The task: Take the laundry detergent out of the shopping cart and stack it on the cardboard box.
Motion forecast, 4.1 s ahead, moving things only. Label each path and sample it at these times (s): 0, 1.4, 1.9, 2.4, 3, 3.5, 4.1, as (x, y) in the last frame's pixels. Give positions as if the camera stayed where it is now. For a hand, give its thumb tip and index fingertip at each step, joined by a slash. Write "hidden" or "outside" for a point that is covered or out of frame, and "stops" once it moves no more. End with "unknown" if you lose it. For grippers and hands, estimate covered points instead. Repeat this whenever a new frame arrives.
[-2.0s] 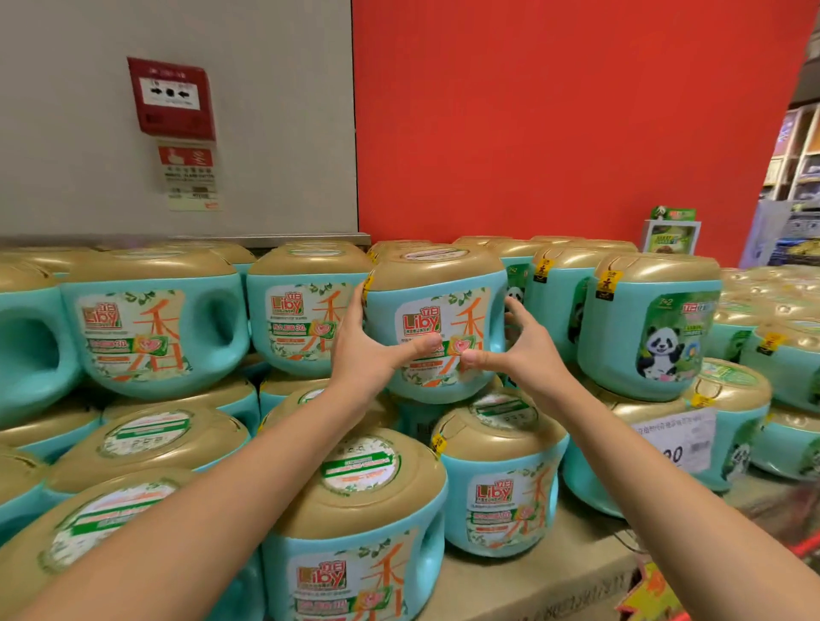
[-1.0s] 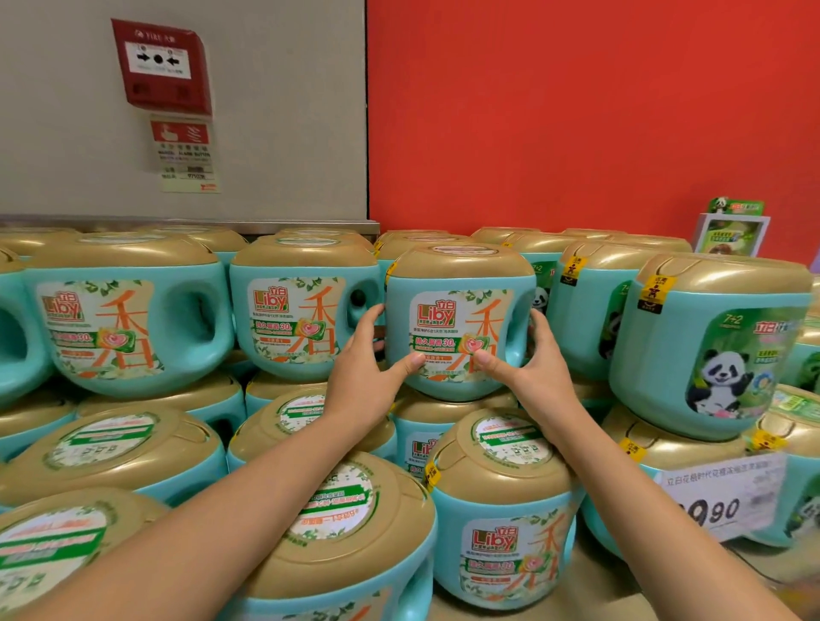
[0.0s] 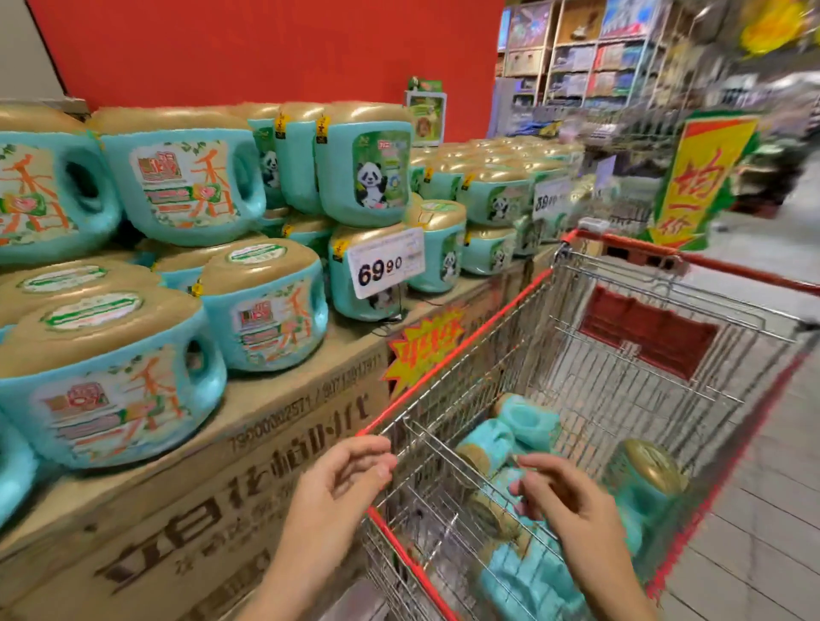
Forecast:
teal detergent tub with gold lid: (484, 448) (484, 448) (485, 447) (501, 433) (531, 398) (555, 408) (607, 612)
left hand: (393, 482)/(401, 462) (466, 452)/(479, 451) (453, 445)/(470, 450) (463, 432)/(466, 436) (521, 392)/(491, 394) (543, 406)/(502, 410) outside
right hand: (534, 484)/(526, 475) (515, 420)/(512, 410) (494, 442)/(488, 428) (517, 421)/(516, 413) (554, 398)/(549, 402) (573, 390)/(550, 389) (542, 514)/(569, 535)

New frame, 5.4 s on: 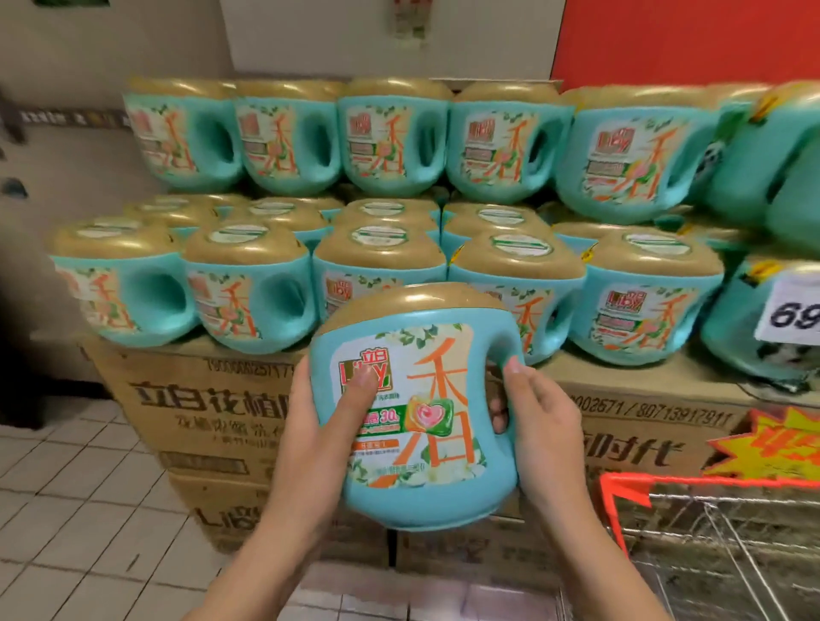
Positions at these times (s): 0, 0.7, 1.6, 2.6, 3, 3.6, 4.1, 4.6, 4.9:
teal detergent tub with gold lid: (416, 406) (494, 139) (508, 158) (507, 176) stops
left hand: (388, 372)/(357, 328) (484, 139)/(436, 84) (487, 174)/(452, 122) (438, 220)/(445, 204) (539, 608)/(564, 613) outside outside outside outside
right hand: (510, 353)/(494, 390) (573, 123)/(550, 147) (538, 150)/(575, 145) (655, 283)/(636, 281) outside outside outside outside outside

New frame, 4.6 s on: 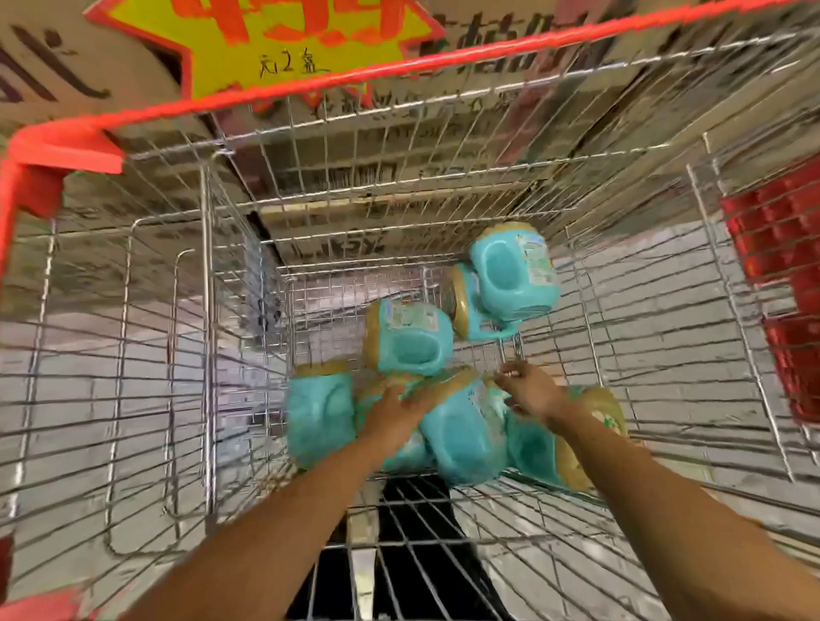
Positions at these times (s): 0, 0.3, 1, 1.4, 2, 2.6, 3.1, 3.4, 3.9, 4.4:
teal detergent tub with gold lid: (461, 426) (456, 429) (427, 399) (398, 303) (433, 277) (412, 299) (329, 316) outside outside hidden
left hand: (441, 398)/(420, 396) (451, 438)/(414, 403) (409, 400)/(403, 376) (370, 307)/(384, 295) (134, 243)/(309, 168) (267, 257)/(342, 205) (29, 351)/(208, 281) unknown
right hand: (492, 377)/(498, 373) (481, 401)/(478, 388) (464, 362)/(460, 363) (470, 311)/(482, 270) (516, 387)/(509, 232) unknown

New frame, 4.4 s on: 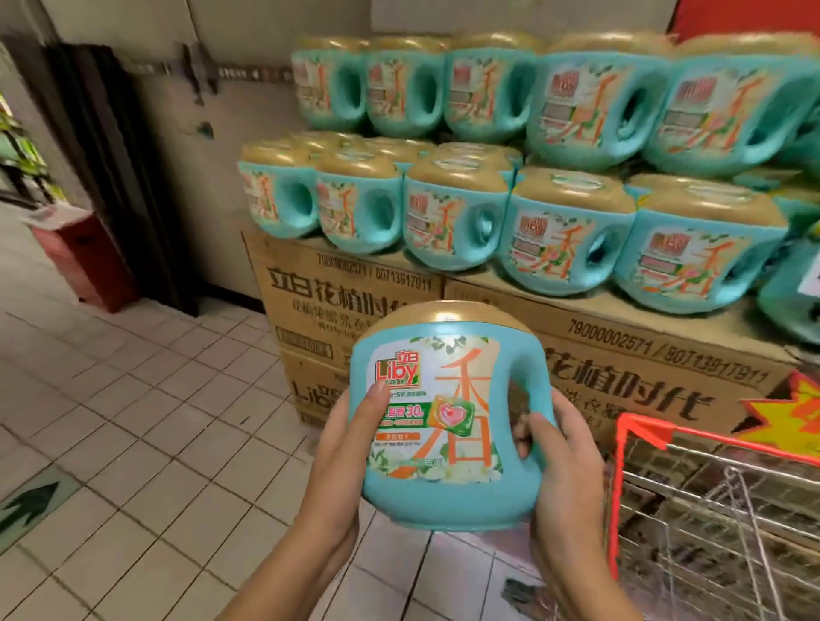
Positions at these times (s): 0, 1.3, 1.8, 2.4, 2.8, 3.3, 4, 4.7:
teal detergent tub with gold lid: (448, 415) (469, 103) stops
left hand: (391, 385)/(401, 369) (440, 111)/(438, 73) (442, 111)/(427, 80) (448, 119)/(432, 75) (463, 125)/(430, 74) (463, 124)/(426, 73) (437, 116)/(434, 106) (417, 406)/(427, 403)
right hand: (523, 411)/(513, 383) (469, 116)/(511, 81) (472, 115)/(532, 82) (488, 107)/(534, 79) (561, 126)/(643, 92) (571, 129)/(636, 97) (608, 127)/(619, 114) (582, 532)/(567, 520)

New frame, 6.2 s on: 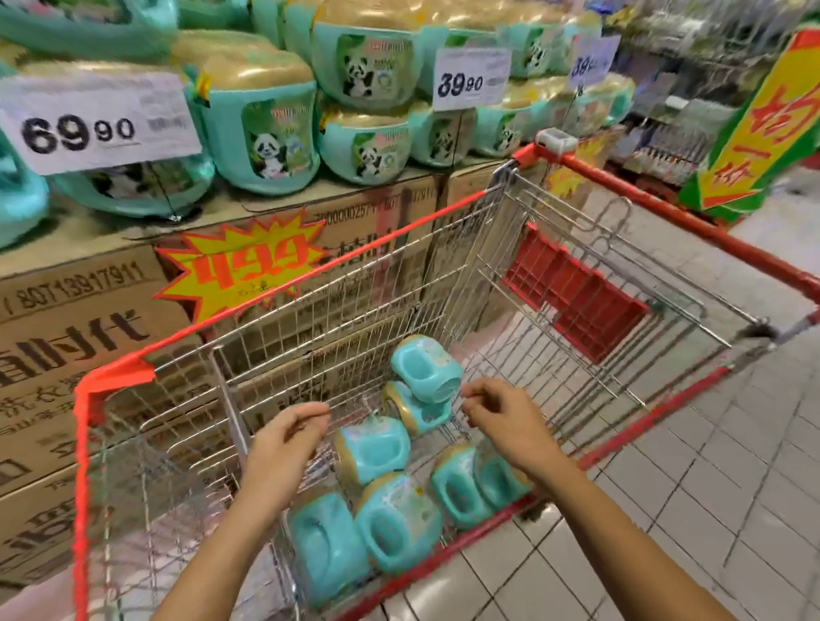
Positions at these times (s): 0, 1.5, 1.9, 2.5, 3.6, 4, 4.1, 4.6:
teal detergent tub with gold lid: (425, 368) (430, 362) (430, 373) (412, 357) outside hidden hidden hidden
left hand: (324, 418)/(335, 405) (348, 434)/(352, 425) (376, 415)/(372, 409) (381, 345)/(370, 344) unknown
right hand: (468, 400)/(457, 394) (421, 361)/(429, 363) (424, 352)/(445, 356) (443, 302)/(441, 334) outside unknown

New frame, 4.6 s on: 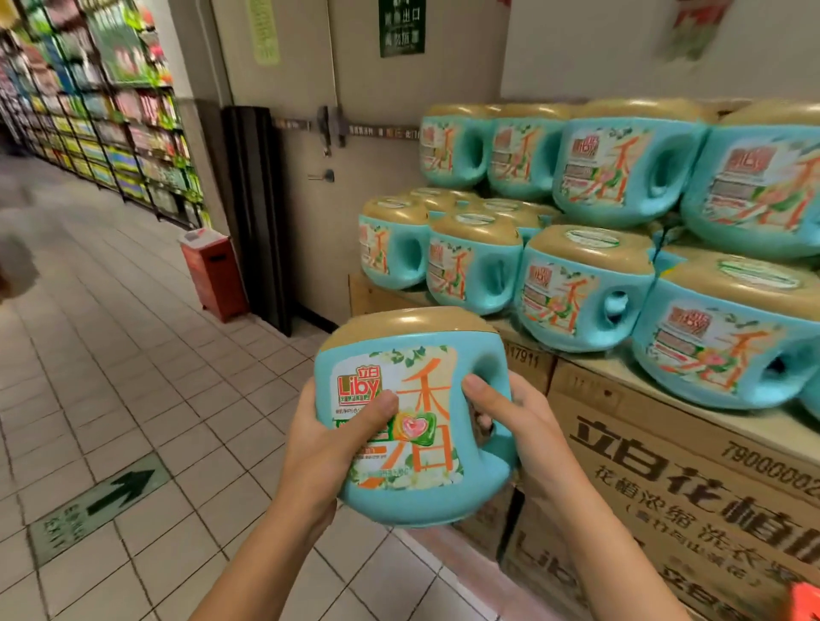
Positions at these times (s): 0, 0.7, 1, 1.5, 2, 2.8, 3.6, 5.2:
teal detergent tub with gold lid: (413, 416) (439, 193) (453, 143) (483, 148) (490, 157) (498, 157) (496, 155) hidden
left hand: (407, 405)/(367, 371) (418, 176)/(423, 175) (432, 126)/(442, 124) (458, 146)/(464, 122) (470, 152)/(476, 134) (481, 158)/(481, 135) (482, 153)/(465, 134) outside
right hand: (462, 383)/(457, 375) (467, 177)/(485, 178) (464, 132)/(498, 118) (489, 161)/(529, 134) (540, 136)/(571, 123) (575, 176)/(643, 175) (578, 177)/(638, 173) outside

